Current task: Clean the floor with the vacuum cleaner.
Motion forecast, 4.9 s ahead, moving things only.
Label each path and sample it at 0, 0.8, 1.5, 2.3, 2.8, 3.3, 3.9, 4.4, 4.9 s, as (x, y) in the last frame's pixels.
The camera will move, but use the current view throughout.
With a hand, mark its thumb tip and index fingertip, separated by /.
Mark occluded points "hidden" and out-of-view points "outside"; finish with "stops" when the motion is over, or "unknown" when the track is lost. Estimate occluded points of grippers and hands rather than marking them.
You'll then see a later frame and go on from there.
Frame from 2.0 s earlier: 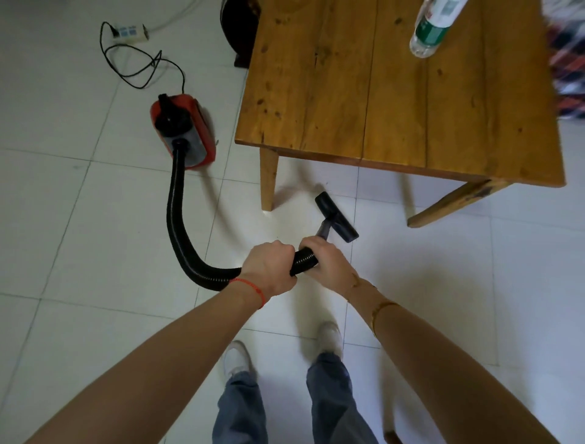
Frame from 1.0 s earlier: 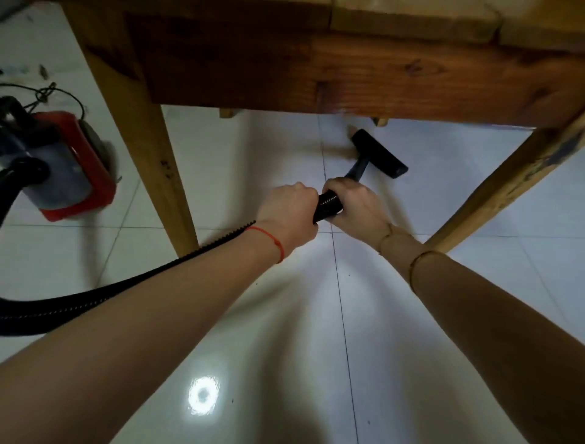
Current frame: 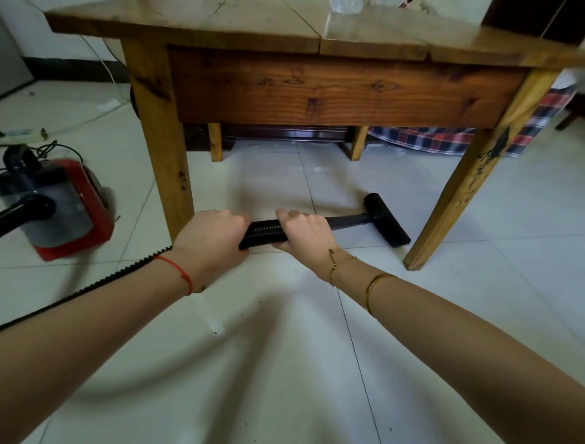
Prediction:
black vacuum hose with wand and floor nozzle: (267, 233) (312, 235) (232, 235) (309, 212) (258, 238) (209, 253) (281, 212) (280, 211) (208, 244)
left hand: (246, 236)/(244, 229) (292, 238)/(292, 229) (215, 241)/(212, 233) (294, 217)/(293, 210) (243, 245)/(241, 237) (192, 264)/(185, 254) (263, 219)/(264, 210) (267, 217)/(265, 207) (194, 255)/(185, 246)
right hand: (273, 234)/(284, 219) (314, 237)/(320, 224) (233, 239)/(246, 224) (309, 218)/(309, 211) (256, 246)/(260, 237) (217, 255)/(213, 247) (282, 214)/(280, 208) (280, 215)/(279, 209) (216, 248)/(208, 240)

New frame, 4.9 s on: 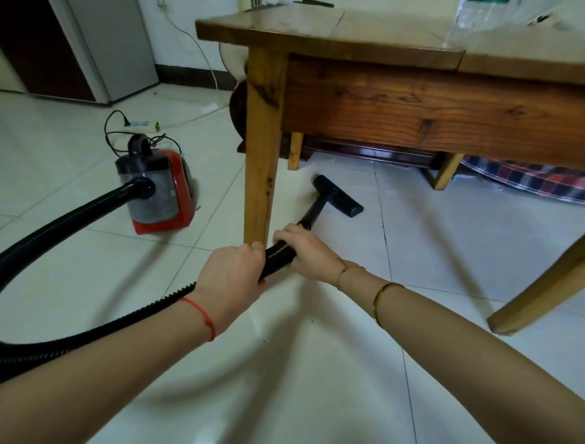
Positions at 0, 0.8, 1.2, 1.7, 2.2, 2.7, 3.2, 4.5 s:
black vacuum hose with wand and floor nozzle: (278, 255) (294, 252) (319, 227) (346, 225) (352, 248) (358, 246) (393, 251) (373, 270)
left hand: (265, 265)/(258, 253) (277, 264)/(272, 254) (305, 235)/(303, 225) (327, 230)/(329, 221) (337, 252)/(336, 240) (342, 250)/(342, 238) (377, 251)/(378, 239) (351, 268)/(354, 257)
right hand: (283, 260)/(278, 251) (295, 259)/(289, 250) (321, 232)/(315, 226) (344, 228)/(344, 223) (354, 249)/(352, 243) (364, 248)/(362, 241) (393, 254)/(395, 246) (377, 272)/(390, 270)

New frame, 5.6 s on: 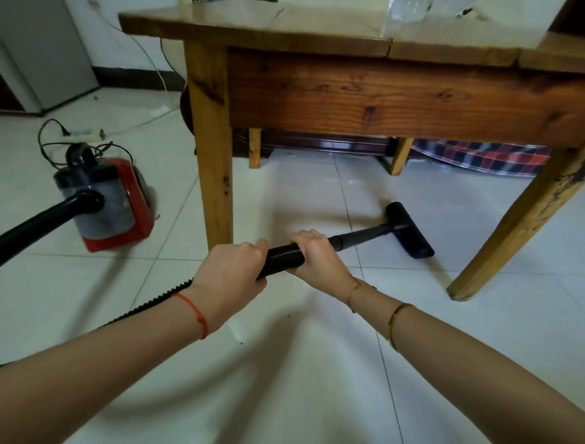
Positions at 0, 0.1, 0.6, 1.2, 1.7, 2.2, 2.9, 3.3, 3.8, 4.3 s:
black vacuum hose with wand and floor nozzle: (284, 257) (273, 258) (314, 246) (350, 227) (285, 238) (231, 255) (330, 239) (351, 240) (308, 257) (284, 269)
left hand: (263, 262)/(261, 254) (254, 265)/(249, 255) (295, 249)/(294, 241) (329, 230)/(330, 220) (270, 244)/(267, 233) (210, 264)/(204, 255) (311, 242)/(312, 233) (332, 243)/(333, 233) (293, 261)/(291, 250) (265, 272)/(264, 261)
right hand: (286, 262)/(296, 257) (276, 262)/(285, 256) (311, 252)/(319, 243) (345, 232)/(348, 225) (282, 245)/(287, 237) (232, 260)/(232, 250) (327, 243)/(328, 235) (348, 245)/(349, 236) (308, 259)/(315, 252) (292, 279)/(305, 267)

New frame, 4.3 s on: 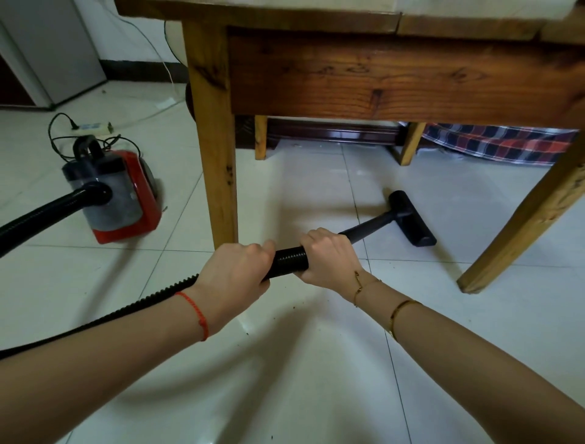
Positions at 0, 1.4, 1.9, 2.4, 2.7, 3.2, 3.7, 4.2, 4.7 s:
black vacuum hose with wand and floor nozzle: (289, 260) (301, 232) (258, 228) (251, 239) (292, 219) (318, 189) (326, 196) (291, 225) (285, 239)
left hand: (270, 262)/(269, 252) (283, 236)/(282, 226) (240, 235)/(235, 224) (235, 251)/(229, 241) (277, 228)/(274, 218) (302, 197)/(300, 188) (310, 203)/(308, 194) (276, 232)/(271, 221) (255, 241)/(249, 229)
right hand: (298, 270)/(311, 258) (301, 236)/(307, 230) (255, 232)/(260, 225) (247, 246)/(249, 235) (294, 224)/(286, 207) (315, 191)/(314, 181) (324, 199)/(323, 191) (293, 233)/(293, 222) (290, 253)/(284, 234)

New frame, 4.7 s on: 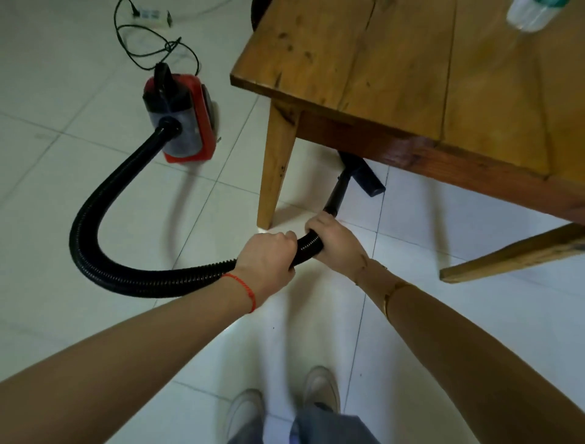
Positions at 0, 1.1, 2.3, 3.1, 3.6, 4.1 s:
black vacuum hose with wand and floor nozzle: (308, 246) (324, 282) (358, 302) (224, 275) (27, 242) (226, 237)
left hand: (289, 253)/(287, 242) (288, 281)/(295, 261) (331, 293)/(338, 272) (178, 261)/(195, 241) outside (180, 216)/(195, 200)
right hand: (310, 249)/(309, 236) (325, 283)/(325, 280) (349, 311)/(355, 294) (240, 290)/(241, 272) (58, 262)/(71, 247) (226, 254)/(238, 246)

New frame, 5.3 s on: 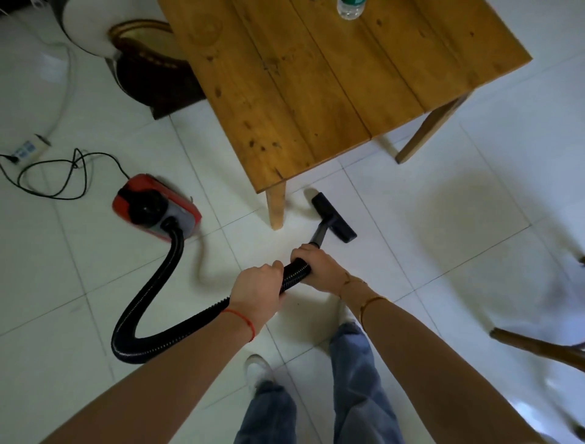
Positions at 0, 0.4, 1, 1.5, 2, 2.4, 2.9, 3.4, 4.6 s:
black vacuum hose with wand and floor nozzle: (294, 272) (243, 316) (322, 242) (388, 193) (348, 229) (250, 291) (136, 326) (95, 309) (160, 169)
left hand: (282, 281)/(276, 270) (223, 332)/(220, 315) (309, 246)/(305, 235) (381, 194)/(375, 183) (338, 231)/(332, 219) (229, 300)/(229, 285) (102, 341)/(104, 325) (63, 326)/(61, 312) (142, 173)/(136, 169)
right hand: (293, 275)/(294, 268) (249, 314)/(247, 307) (319, 247)/(320, 239) (381, 200)/(382, 192) (341, 236)/(343, 226) (253, 294)/(254, 288) (147, 330)/(146, 321) (110, 309)/(108, 305) (169, 174)/(169, 167)

